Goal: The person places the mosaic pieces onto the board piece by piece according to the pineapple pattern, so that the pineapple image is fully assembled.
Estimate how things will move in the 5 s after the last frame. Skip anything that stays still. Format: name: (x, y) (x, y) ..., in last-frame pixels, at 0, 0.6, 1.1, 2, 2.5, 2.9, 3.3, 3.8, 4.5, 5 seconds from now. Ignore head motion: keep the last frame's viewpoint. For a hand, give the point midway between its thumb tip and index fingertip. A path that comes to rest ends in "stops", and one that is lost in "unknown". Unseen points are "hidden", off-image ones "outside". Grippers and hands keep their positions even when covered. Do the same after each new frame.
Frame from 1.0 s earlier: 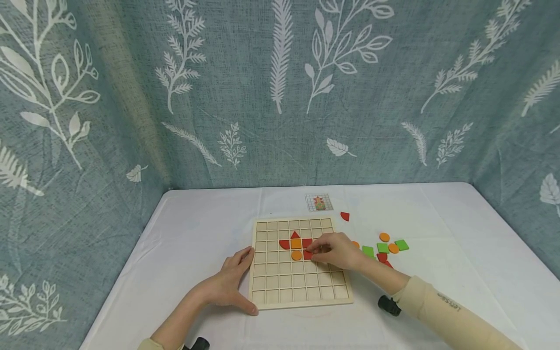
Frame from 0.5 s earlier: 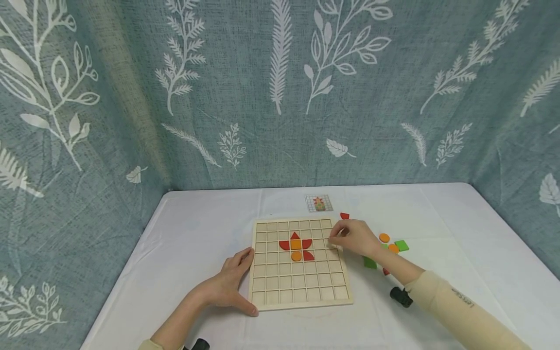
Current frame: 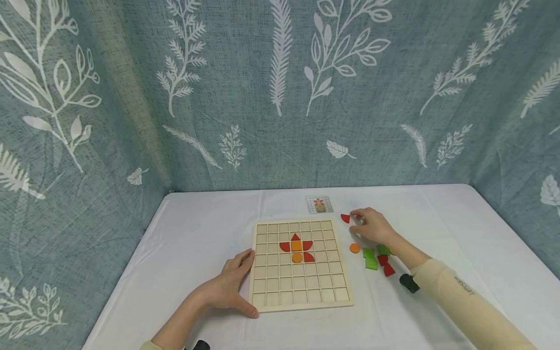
red quarter-circle piece: (346, 218) (342, 223) (341, 223) (327, 218) (302, 238) (288, 253) (285, 259) stops
right hand: (337, 219) (335, 224) (332, 222) (319, 217) (296, 235) (281, 250) (277, 255) (277, 255) (288, 241) (319, 233)

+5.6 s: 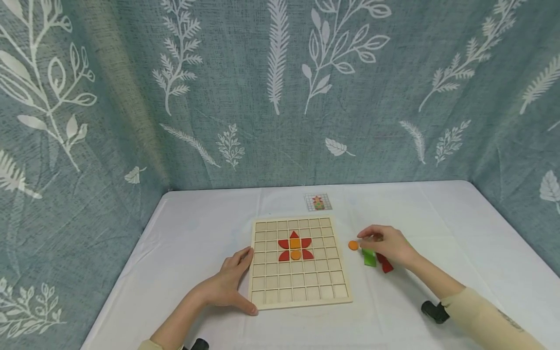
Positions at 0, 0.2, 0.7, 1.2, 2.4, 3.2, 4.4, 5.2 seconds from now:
green square piece: (367, 252) (367, 252) (367, 251) (363, 249) (321, 256) (297, 266) stops
right hand: (345, 239) (353, 244) (355, 250) (353, 247) (312, 255) (288, 264) (323, 243) (337, 243)

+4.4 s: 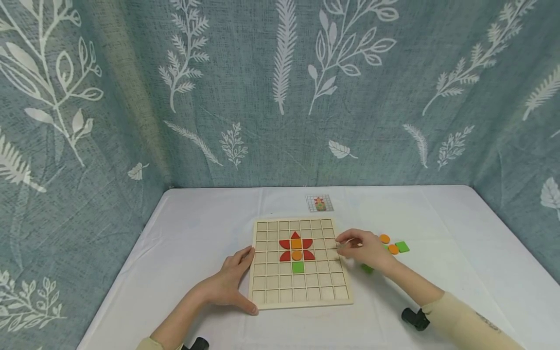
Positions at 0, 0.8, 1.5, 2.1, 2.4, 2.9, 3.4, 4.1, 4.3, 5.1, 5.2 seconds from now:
orange round piece: hidden (354, 247) (351, 247) (329, 256) (317, 262) (311, 266) stops
right hand: (324, 244) (339, 245) (338, 246) (316, 255) (305, 261) (299, 264) (300, 262) (340, 241) (355, 234) (369, 235) (369, 236)

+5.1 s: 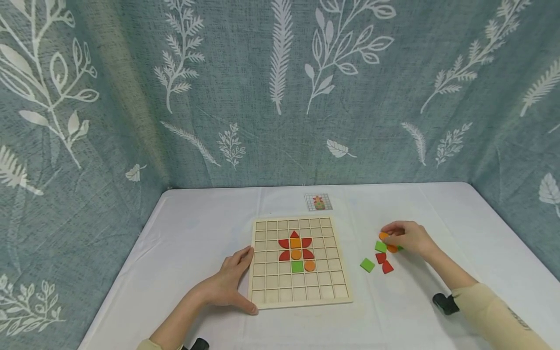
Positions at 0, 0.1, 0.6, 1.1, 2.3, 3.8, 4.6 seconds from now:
orange round piece: (383, 236) (383, 236) (378, 234) (350, 240) (298, 262) (285, 269) (285, 269)
right hand: (369, 234) (369, 235) (363, 233) (337, 239) (286, 262) (308, 251) (357, 247)

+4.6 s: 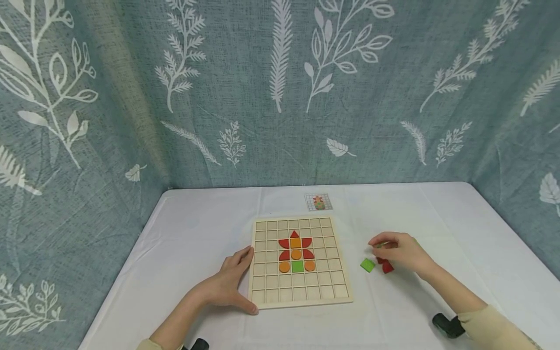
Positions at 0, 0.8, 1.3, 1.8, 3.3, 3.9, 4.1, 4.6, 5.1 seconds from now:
green square piece: hidden (399, 243) (396, 243) (393, 240) (315, 275) stops
right hand: (356, 245) (386, 244) (386, 244) (381, 240) (306, 273) (303, 275) (303, 275) (304, 273) (330, 255)

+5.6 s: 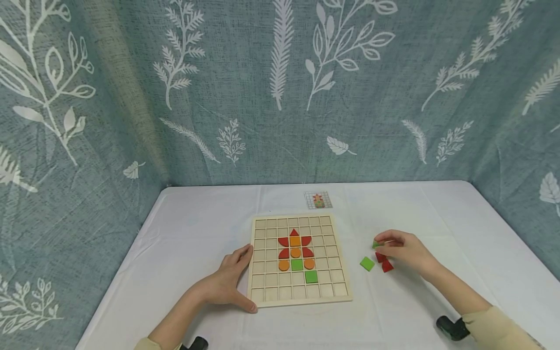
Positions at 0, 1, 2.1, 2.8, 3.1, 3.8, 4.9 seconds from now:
orange round piece: (389, 249) (389, 247) (345, 249) (305, 273) (299, 278) stops
right hand: (360, 242) (373, 246) (331, 247) (293, 270) (288, 275) (298, 265) (360, 240)

